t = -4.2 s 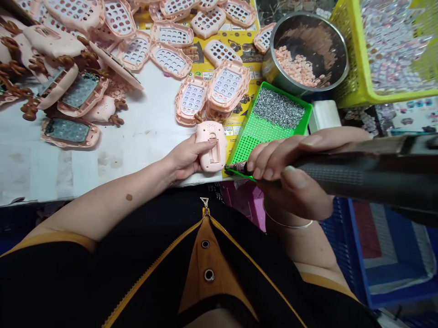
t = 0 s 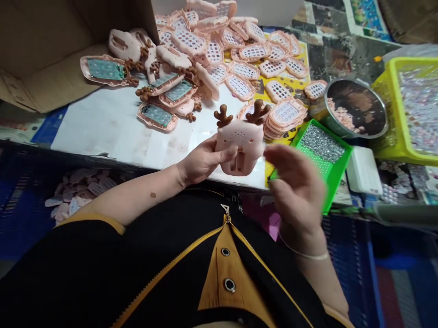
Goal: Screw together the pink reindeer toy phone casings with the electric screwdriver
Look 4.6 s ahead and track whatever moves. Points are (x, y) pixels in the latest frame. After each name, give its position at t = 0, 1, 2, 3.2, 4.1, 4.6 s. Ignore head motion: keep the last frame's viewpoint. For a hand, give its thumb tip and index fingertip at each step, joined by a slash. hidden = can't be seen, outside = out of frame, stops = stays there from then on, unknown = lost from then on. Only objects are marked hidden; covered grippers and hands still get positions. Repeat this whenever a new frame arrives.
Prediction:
pink reindeer toy phone: (240, 146) (172, 145) hidden hidden hidden hidden
pink antlered phone casing with circuit board: (165, 84) (165, 84) (165, 89) (198, 138) (196, 137) (194, 140)
pink keypad front casing: (253, 115) (253, 115) (253, 115) (253, 115) (249, 114) (213, 145)
left hand: (241, 148)/(243, 146) (178, 140)/(179, 134) (164, 102)/(155, 75) (196, 143)/(209, 119) (181, 122)/(212, 133) (177, 119)/(207, 129)
right hand: (262, 179)/(264, 150) (197, 165)/(199, 156) (197, 158)/(194, 159) (220, 145)/(206, 154) (246, 135)/(242, 141) (222, 168)/(213, 166)

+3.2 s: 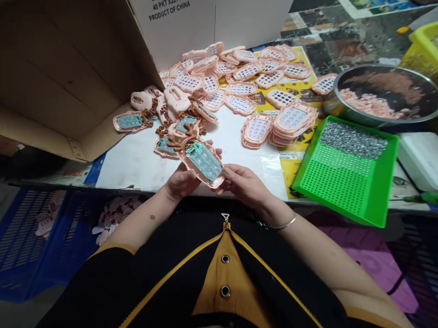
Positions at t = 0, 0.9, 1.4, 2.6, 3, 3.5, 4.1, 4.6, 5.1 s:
pink antlered phone casing with circuit board: (203, 163) (201, 161) (201, 164) (198, 171) (206, 175) (204, 164) (215, 162) (220, 163) (216, 169)
pink keypad front casing: (257, 128) (253, 128) (222, 163) (226, 165) (227, 174) (225, 165) (222, 162) (226, 166) (217, 174)
left hand: (199, 171)/(213, 143) (186, 154)/(218, 154) (182, 152)/(212, 152) (178, 154)/(210, 154) (190, 164)/(220, 158) (217, 162)/(211, 153) (227, 179)/(215, 155) (232, 180)/(224, 148) (218, 163)/(212, 158)
right hand: (224, 167)/(215, 175) (254, 149)/(252, 155) (234, 186)/(225, 184) (240, 160)/(215, 172) (233, 175)/(212, 175) (227, 174)/(219, 165) (215, 181)/(215, 162) (217, 185)/(216, 166) (214, 184)/(214, 183)

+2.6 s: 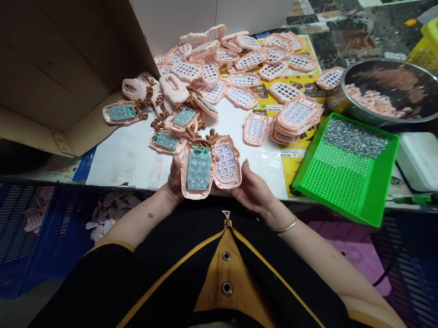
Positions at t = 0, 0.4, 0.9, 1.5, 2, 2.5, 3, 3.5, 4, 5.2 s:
pink antlered phone casing with circuit board: (198, 170) (206, 176) (203, 163) (215, 161) (220, 162) (215, 168) (218, 167) (219, 161) (234, 160) (228, 154)
pink keypad front casing: (226, 163) (227, 173) (227, 164) (223, 160) (228, 164) (219, 173) (219, 172) (216, 167) (234, 167) hidden
left hand: (177, 153)/(210, 151) (190, 164)/(220, 156) (218, 161)/(211, 151) (229, 179)/(215, 152) (235, 182)/(224, 146) (220, 162)/(213, 156) (223, 162)/(218, 152) (208, 149)/(211, 144) (239, 155)/(233, 149) (219, 132)/(231, 136)
right hand: (242, 158)/(214, 170) (235, 175)/(211, 173) (228, 174)/(219, 163) (216, 181)/(215, 160) (217, 185)/(215, 164) (215, 184)/(213, 181) (222, 179)/(218, 168) (220, 179)/(220, 163) (234, 168)/(222, 158) (230, 169)/(222, 193)

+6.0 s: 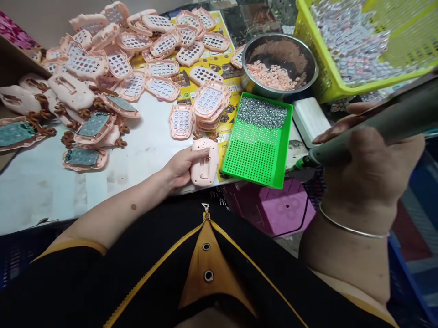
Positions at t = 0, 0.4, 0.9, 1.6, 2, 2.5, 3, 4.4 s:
electric screwdriver: (383, 126) (322, 88) (306, 82) (327, 107) (298, 125) (295, 122) hidden (345, 99)
left hand: (212, 150)/(211, 148) (215, 150)/(213, 149) (215, 150)/(213, 149) (210, 152)/(211, 148) (213, 153)/(215, 151) (214, 153)/(214, 150) (215, 157)/(215, 154) (215, 159)/(216, 155)
right hand: (347, 124)/(343, 107) (263, 105)/(272, 89) (249, 102)/(256, 92) (270, 109)/(276, 95) (247, 131)/(258, 110) (227, 138)/(233, 123) unknown

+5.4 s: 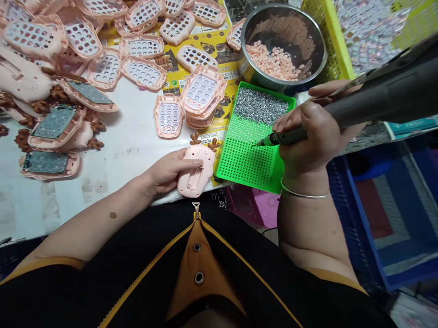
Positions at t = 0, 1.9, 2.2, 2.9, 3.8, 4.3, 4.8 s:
electric screwdriver: (363, 105) hidden hidden (385, 119) (372, 177) (332, 235) (345, 220)
pink antlered phone casing with circuit board: (196, 170) (193, 179) (191, 179) (198, 169) (194, 160) stops
left hand: (207, 166)/(209, 159) (209, 169)/(204, 172) (210, 173)/(201, 175) (204, 170)/(208, 158) (203, 165)/(199, 148) stops

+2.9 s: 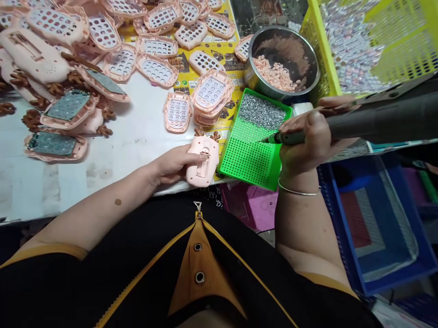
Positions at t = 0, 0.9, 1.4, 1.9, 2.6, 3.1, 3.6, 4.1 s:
electric screwdriver: (366, 121) (356, 161) (327, 197) (336, 189) (359, 124) (349, 113) (351, 162) hidden
pink antlered phone casing with circuit board: (203, 161) (199, 153) stops
left hand: (209, 162)/(212, 152) (208, 158)/(204, 143) (208, 157)/(204, 143) (210, 158)/(206, 142) (209, 157)/(205, 141) (210, 155)/(205, 142) (206, 147)/(204, 141) (205, 148)/(205, 142)
right hand: (314, 114)/(318, 106) (329, 139)/(329, 134) (258, 186)/(265, 170) (236, 186)/(244, 175) (309, 117)/(315, 108) (298, 109)/(305, 104) (317, 145)/(319, 143) unknown

